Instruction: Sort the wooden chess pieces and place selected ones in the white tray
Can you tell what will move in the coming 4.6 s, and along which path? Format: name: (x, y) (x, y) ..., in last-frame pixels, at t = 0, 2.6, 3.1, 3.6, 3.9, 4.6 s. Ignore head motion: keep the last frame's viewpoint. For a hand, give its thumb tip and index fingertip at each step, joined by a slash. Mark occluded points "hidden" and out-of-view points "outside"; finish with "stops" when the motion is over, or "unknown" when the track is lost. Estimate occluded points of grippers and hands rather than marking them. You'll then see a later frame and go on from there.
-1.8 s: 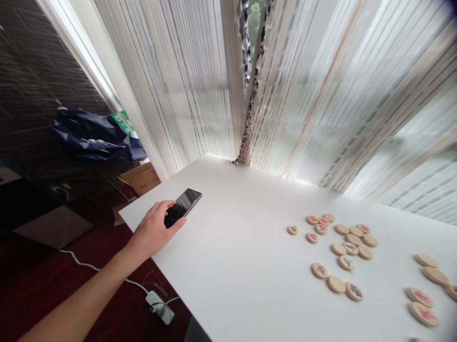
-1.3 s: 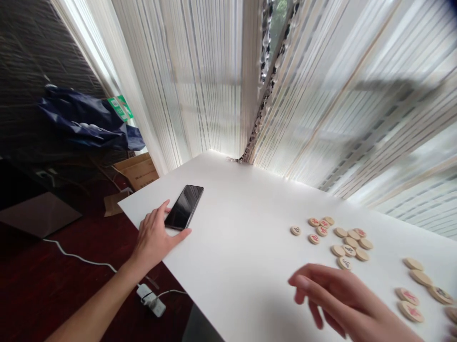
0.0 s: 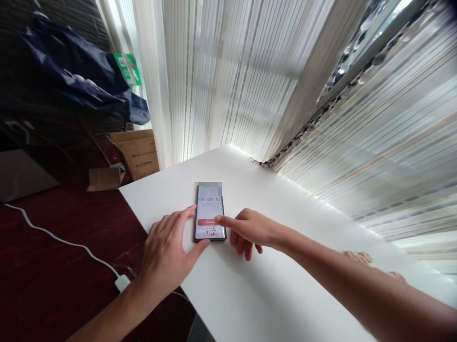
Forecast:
left hand: (202, 234)/(196, 207) (423, 295)/(401, 288) (399, 293)/(378, 286) (413, 302)/(385, 294) outside outside
right hand: (214, 220)/(233, 244) outside outside unknown

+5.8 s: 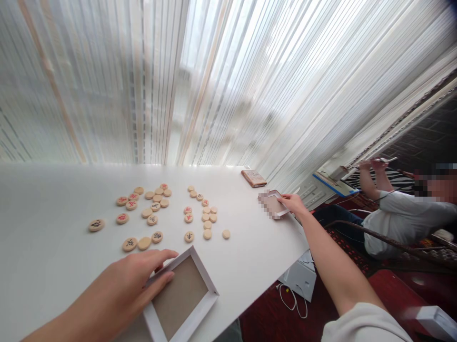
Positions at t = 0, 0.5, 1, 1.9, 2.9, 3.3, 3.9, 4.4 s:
white cardboard tray: (181, 295) (182, 297) (183, 299) (174, 312) (178, 309) stops

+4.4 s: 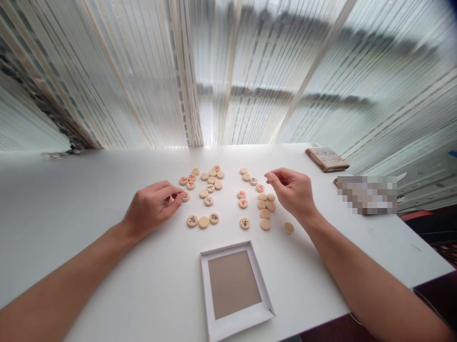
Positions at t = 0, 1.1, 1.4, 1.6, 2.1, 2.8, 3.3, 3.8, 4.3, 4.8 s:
left hand: (181, 193)/(182, 197) (184, 195)/(185, 202) (200, 216)/(201, 218) (204, 223)/(202, 217) (204, 224)/(203, 222) (202, 221)/(203, 223) (202, 217)/(201, 221) (199, 213)/(198, 218) (197, 211)/(197, 216) (189, 184)/(192, 187)
right hand: (269, 175)/(266, 181) (257, 187)/(257, 194) (259, 182)/(259, 194) (258, 183)/(258, 194) (257, 185)/(256, 195) (255, 187)/(255, 198) (263, 180)/(263, 191) (270, 176)/(271, 187) (260, 198)/(264, 202) (255, 197)/(258, 199)

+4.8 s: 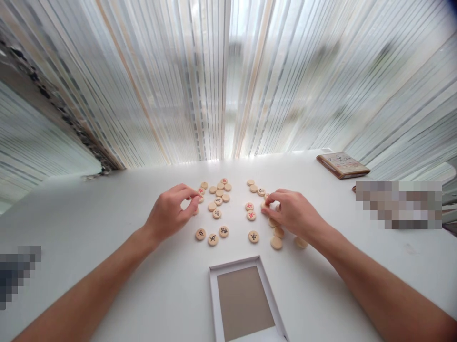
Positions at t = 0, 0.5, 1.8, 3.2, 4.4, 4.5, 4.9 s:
wooden chess piece, red character: hidden hidden (274, 209) (265, 206) stops
wooden chess piece, black character: (282, 219) (282, 219) (282, 219) (275, 204) (271, 210) stops
wooden chess piece, red general: (226, 198) (226, 198) hidden hidden (216, 257) (215, 258) (225, 260)
left hand: (197, 198)/(200, 201) (228, 197)/(226, 198) (230, 198)/(231, 202) (231, 196)/(231, 197) (218, 256)/(221, 252) (217, 257)/(221, 254) (224, 268)/(228, 263)
right hand: (264, 208)/(267, 210) (263, 202)/(262, 208) (276, 202)/(278, 205) (268, 196)/(281, 208) (207, 261)/(211, 261) (208, 261)/(210, 261) (221, 269)/(217, 262)

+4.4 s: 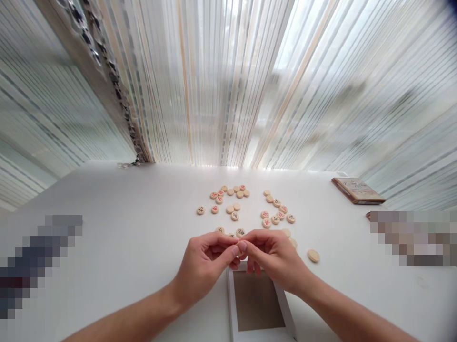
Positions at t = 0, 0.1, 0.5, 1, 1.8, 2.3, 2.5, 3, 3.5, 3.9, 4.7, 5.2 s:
wooden chess piece, red general: (240, 249) (239, 249) (248, 252) (247, 251) (255, 262) (252, 256) (251, 256) (251, 256) (248, 247) (250, 252) (253, 265) (253, 262)
left hand: (245, 247)/(245, 245) (244, 247)/(245, 247) (248, 259)/(253, 255) (251, 253)/(254, 243) (252, 279)/(261, 260) (246, 268)/(254, 254) (242, 265)/(252, 254) (243, 265)/(253, 254) (244, 256)/(248, 242) (247, 263)/(252, 247) (253, 275)/(261, 262) (251, 272)/(255, 257)
right hand: (236, 249)/(235, 252) (236, 250)/(234, 251) (246, 259)/(241, 253) (247, 250)/(241, 249) (245, 279)/(254, 268) (251, 266)/(245, 255) (255, 264)/(245, 252) (255, 261)/(247, 250) (252, 261)/(247, 240) (251, 259)/(252, 263) (246, 273)/(257, 275) (246, 275)/(250, 266)

